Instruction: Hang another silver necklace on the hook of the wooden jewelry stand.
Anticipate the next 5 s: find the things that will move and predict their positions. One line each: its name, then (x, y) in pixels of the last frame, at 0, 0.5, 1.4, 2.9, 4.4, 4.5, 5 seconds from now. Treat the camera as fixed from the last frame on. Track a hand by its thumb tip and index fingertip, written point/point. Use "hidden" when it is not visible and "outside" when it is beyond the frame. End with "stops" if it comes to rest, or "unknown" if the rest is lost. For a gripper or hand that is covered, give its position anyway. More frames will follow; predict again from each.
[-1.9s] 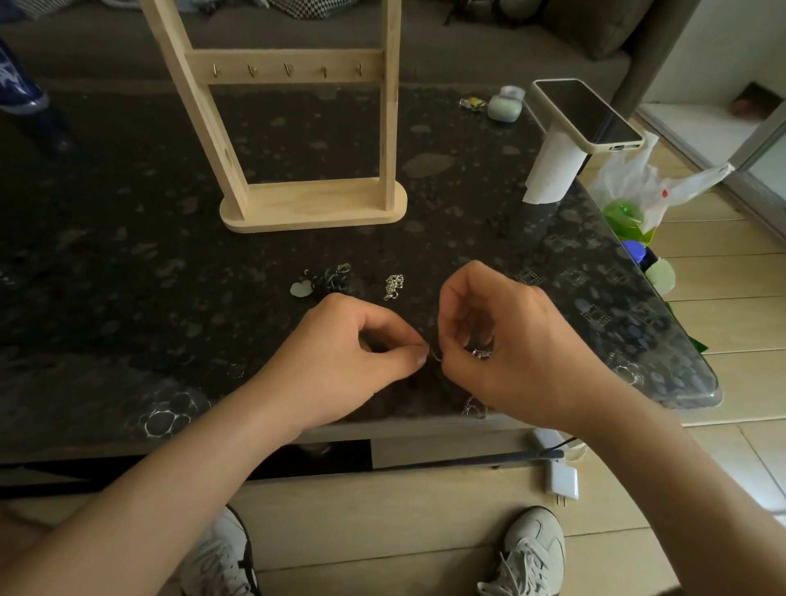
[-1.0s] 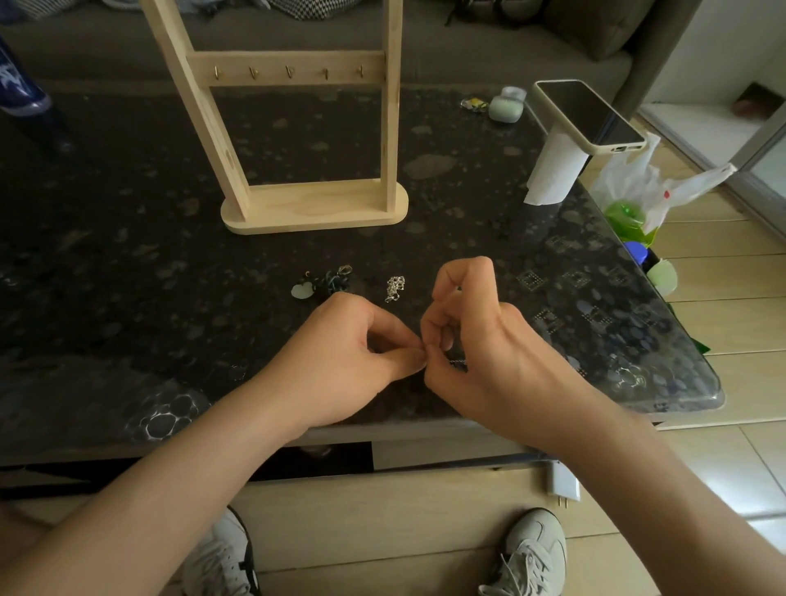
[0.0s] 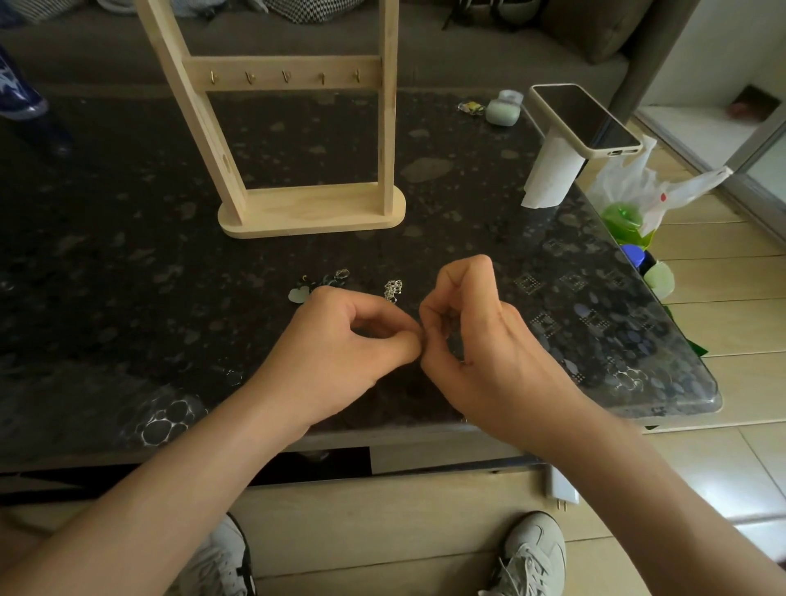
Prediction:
thin silver necklace with letter pendant: (459, 358) (473, 408) (468, 414) (471, 414) (472, 411) (473, 408) (475, 378)
left hand: (415, 338)/(429, 339) (413, 329)/(424, 332) (422, 336)/(421, 324) (419, 318)/(424, 314) (418, 323)/(422, 313) (421, 319)/(427, 300) (421, 310)/(420, 308)
right hand: (428, 329)/(443, 311) (436, 326)/(446, 300) (429, 333)/(455, 296) (433, 315)/(470, 295) (441, 308)/(476, 291) (441, 307)/(476, 289) (436, 303)/(465, 278)

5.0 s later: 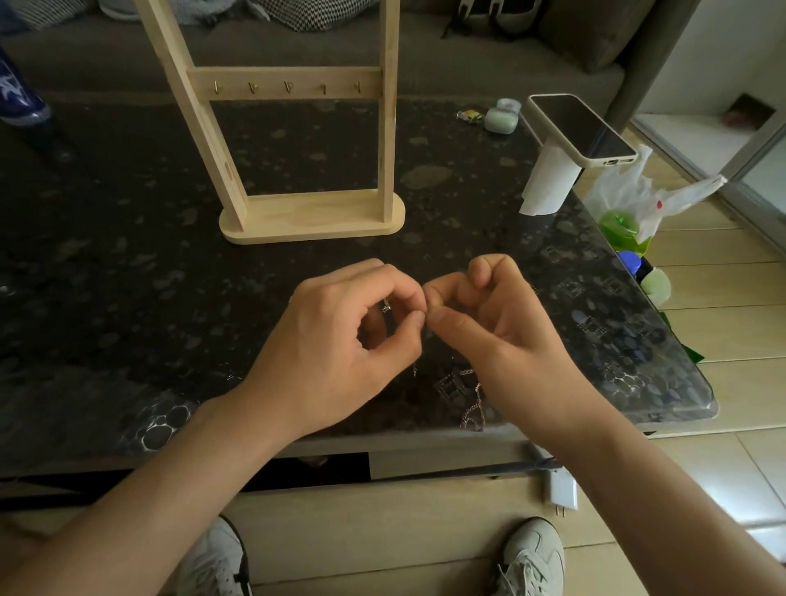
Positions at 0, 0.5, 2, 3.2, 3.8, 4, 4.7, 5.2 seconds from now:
thin silver necklace with letter pendant: (474, 383) (476, 393) (480, 367) (477, 373) (474, 373) (476, 380) (480, 399) (480, 392)
left hand: (420, 316)/(420, 314) (421, 322)/(409, 326) (426, 319)/(423, 309) (427, 316)/(428, 298) (418, 309)/(415, 299) (420, 308)/(419, 295) (424, 317)/(414, 316) (420, 305)/(410, 314)
right hand: (435, 310)/(464, 284) (426, 323)/(448, 285) (439, 311)/(460, 279) (445, 312)/(482, 265) (428, 304)/(453, 259) (435, 300)/(451, 266) (425, 313)/(444, 292) (433, 316)/(447, 285)

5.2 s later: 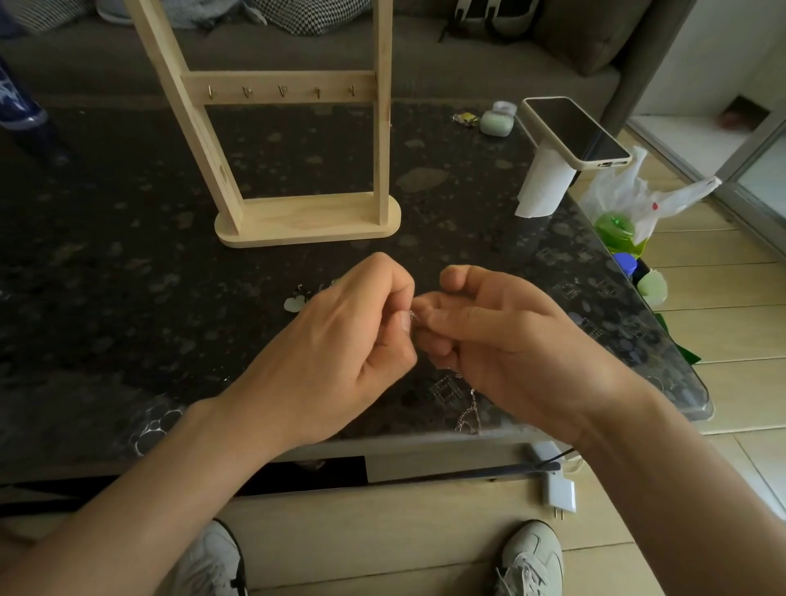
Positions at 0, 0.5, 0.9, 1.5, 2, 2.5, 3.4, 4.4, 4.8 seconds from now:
thin silver necklace with letter pendant: (473, 396) (471, 399) (465, 418) (454, 371) stops
left hand: (412, 309)/(403, 318) (396, 285)/(396, 301) (399, 288)/(401, 304) (384, 294)/(386, 309) (412, 324)/(428, 322) (407, 315)/(425, 305) (415, 311)/(438, 287) (409, 299)/(437, 290) (405, 297)/(433, 283)
right hand: (426, 320)/(440, 289) (428, 324)/(429, 319) (401, 312)/(402, 299) (430, 302)/(422, 323) (432, 309)/(432, 326) (437, 303)/(437, 308) (436, 296)/(430, 300) (440, 306)/(441, 298) (457, 287)/(444, 263)

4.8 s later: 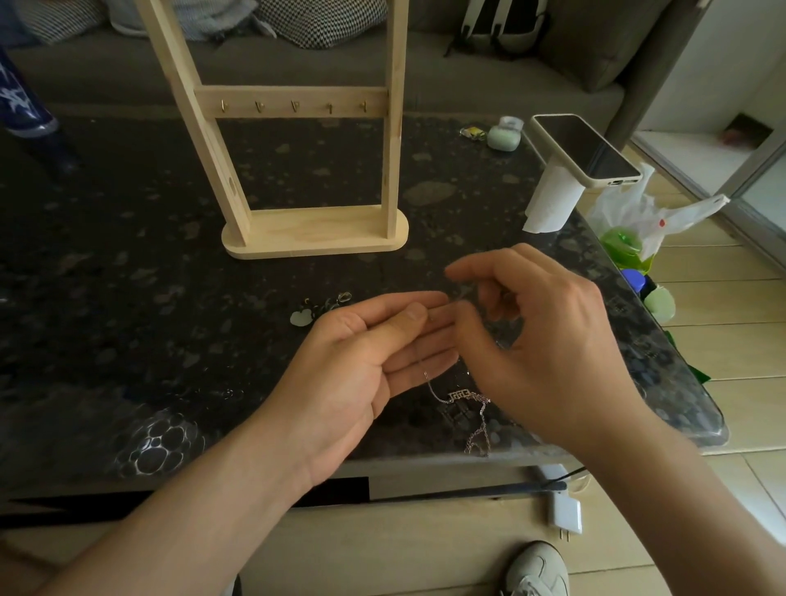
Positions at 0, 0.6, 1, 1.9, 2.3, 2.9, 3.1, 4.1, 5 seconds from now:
thin silver necklace with letter pendant: (461, 394) (462, 395) (461, 395) (459, 394) (457, 393) (453, 396) (452, 395) (445, 391) (440, 390)
left hand: (416, 316)/(444, 302) (410, 313)/(443, 302) (414, 310)/(447, 299) (418, 303)/(437, 314) (417, 305)/(443, 310) (431, 315)/(449, 303) (429, 309)/(445, 301) (428, 324)/(428, 310) (418, 298)/(423, 319)
right hand: (469, 307)/(456, 281) (456, 305)/(450, 297) (444, 304)/(435, 302) (456, 288)/(450, 288) (457, 289)/(451, 289) (460, 280)/(450, 271) (460, 287)/(452, 276) (453, 302)/(437, 280) (450, 312)/(428, 297)

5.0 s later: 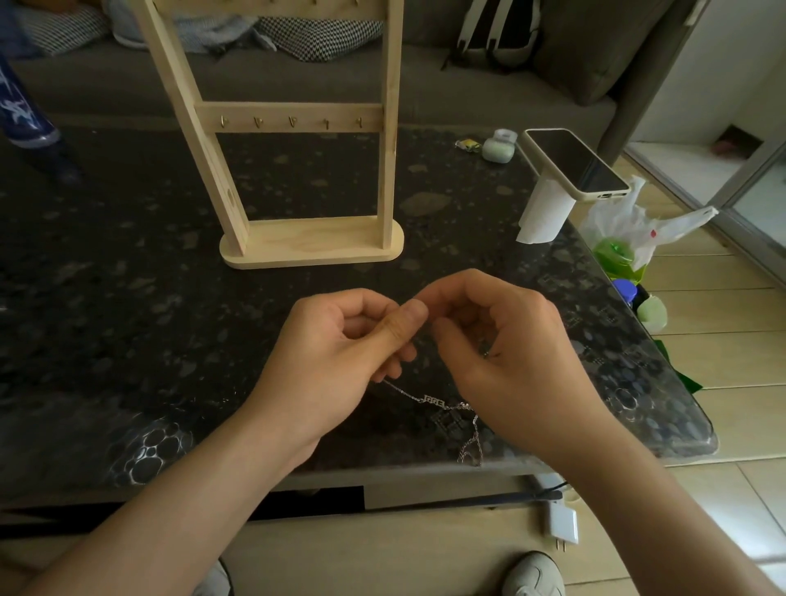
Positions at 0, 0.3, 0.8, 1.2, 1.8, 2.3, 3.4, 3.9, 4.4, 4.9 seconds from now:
thin silver necklace with letter pendant: (432, 401) (404, 397) (395, 396) (396, 396) (389, 394) stops
left hand: (411, 310)/(416, 330) (392, 285)/(393, 345) (405, 329)/(425, 313) (410, 320)/(418, 322) (413, 318)/(419, 339) (406, 314)/(421, 327) (383, 310)/(408, 310) (394, 308)/(419, 310) (395, 300)/(415, 302) (403, 312)/(422, 319)
right hand: (443, 323)/(420, 309) (437, 322)/(418, 305) (447, 314)/(421, 313) (441, 317)/(418, 312) (432, 328)/(412, 326) (420, 330)/(404, 301) (418, 326)/(418, 317) (416, 317)/(418, 324) (411, 316)/(417, 317) (424, 319)/(427, 321)

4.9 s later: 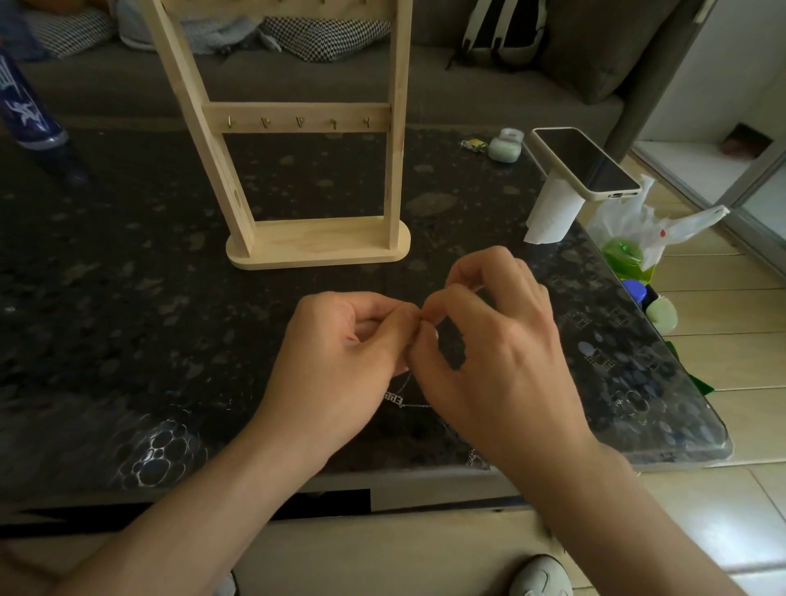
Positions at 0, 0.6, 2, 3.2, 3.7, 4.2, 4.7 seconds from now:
thin silver necklace with letter pendant: (394, 398) (393, 398) (401, 390) (388, 394) (421, 400) (420, 403) (371, 392)
left hand: (411, 312)/(431, 320) (404, 296)/(415, 304) (411, 320)/(420, 308) (430, 309)/(430, 303) (433, 330)/(423, 331) (424, 318)/(424, 331) (402, 305)/(413, 315)
right hand: (433, 320)/(436, 323) (426, 308)/(420, 323) (435, 300)/(426, 314) (438, 307)/(423, 318) (427, 318)/(411, 343) (423, 322)/(406, 345) (417, 317)/(404, 309)

